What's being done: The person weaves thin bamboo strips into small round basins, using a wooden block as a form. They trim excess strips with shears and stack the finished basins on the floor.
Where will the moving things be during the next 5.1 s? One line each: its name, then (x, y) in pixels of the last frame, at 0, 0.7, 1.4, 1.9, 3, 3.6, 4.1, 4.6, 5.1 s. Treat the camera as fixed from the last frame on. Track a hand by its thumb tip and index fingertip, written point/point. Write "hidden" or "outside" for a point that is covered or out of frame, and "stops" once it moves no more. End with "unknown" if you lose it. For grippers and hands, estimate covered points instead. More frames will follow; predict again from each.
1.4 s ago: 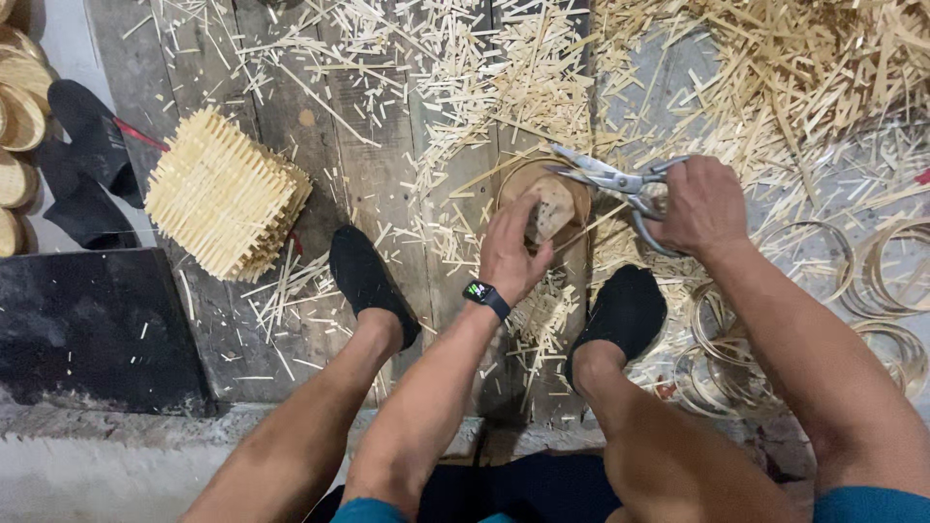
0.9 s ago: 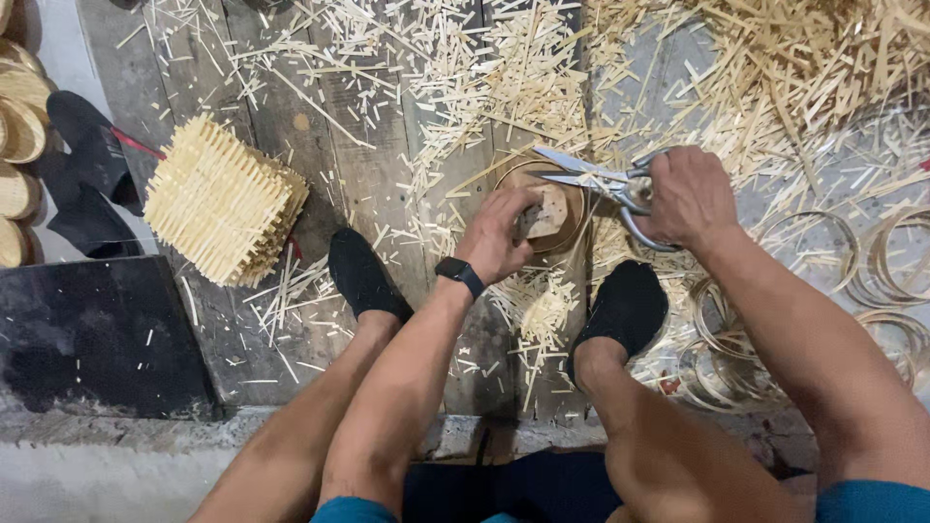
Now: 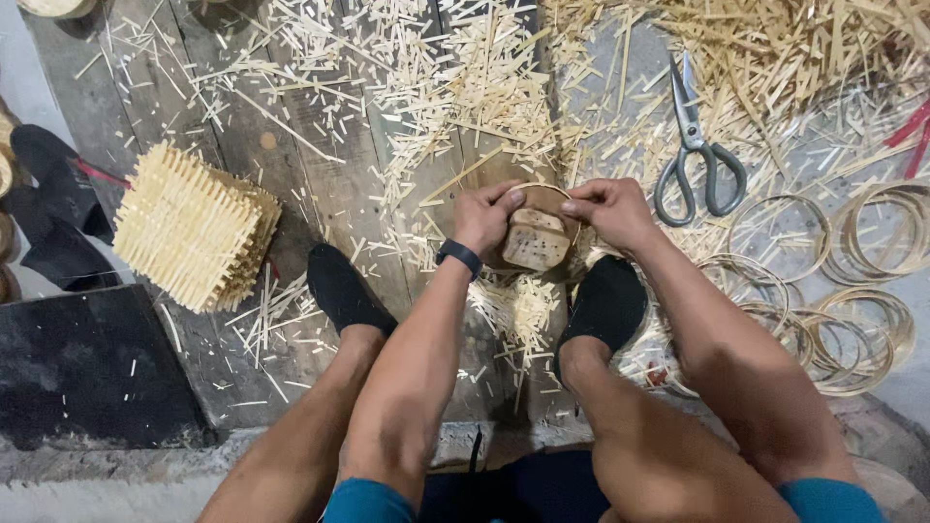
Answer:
round wooden form with block handle: (535, 238) (520, 244) (543, 246) (556, 230) (493, 197) (493, 197) (493, 197) (493, 197) hidden
small round bamboo basin: (533, 225) (518, 241) (525, 228) (404, 95) hidden hidden hidden hidden hidden
square woven bamboo mat: (186, 227) (186, 227) (186, 227) (186, 227) (163, 219) (406, 178) (372, 151) (364, 142) (364, 142)
square woven bamboo mat: hidden hidden hidden hidden hidden (176, 214) (176, 214) (310, 125) (480, 197)
left hand: (519, 197)/(517, 187) (485, 260)/(491, 259) (511, 236)/(509, 218) (346, 91)/(376, 108) (211, 258)/(181, 236) (417, 222)/(417, 208) (370, 188)/(346, 175) (282, 165)/(277, 169) (440, 201)/(419, 192)
right hand: (567, 209)/(569, 200) (556, 236)/(561, 243) (520, 264)/(539, 239) (582, 238)/(556, 240) (549, 245)/(543, 249) (560, 225)/(553, 229) (562, 233)/(554, 238) (572, 228)/(562, 233) (530, 197)/(543, 187)

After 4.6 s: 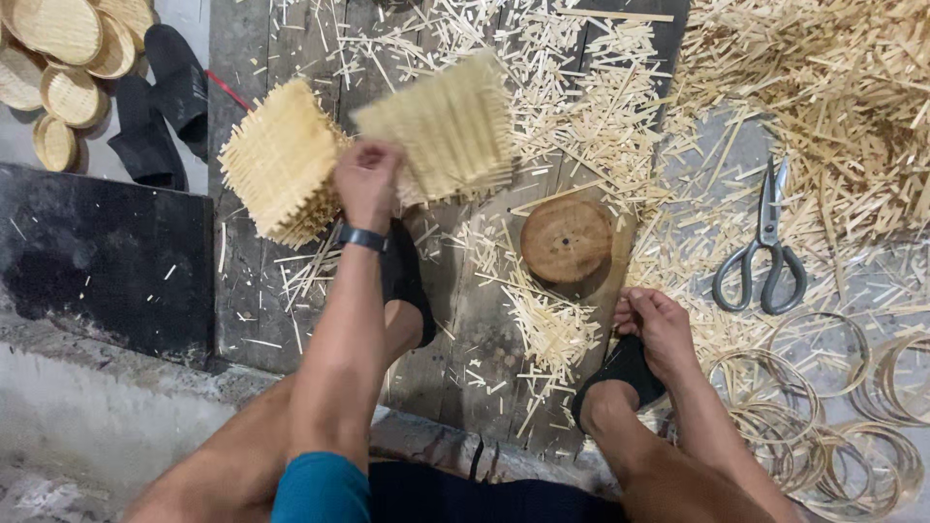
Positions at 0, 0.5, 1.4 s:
square woven bamboo mat: (436, 126) (566, 238) (590, 237)
left hand: (403, 152)/(398, 154) (527, 230)/(511, 216) (537, 232)/(493, 181)
right hand: (636, 292)/(623, 294) (610, 252)/(624, 248) (907, 378)/outside

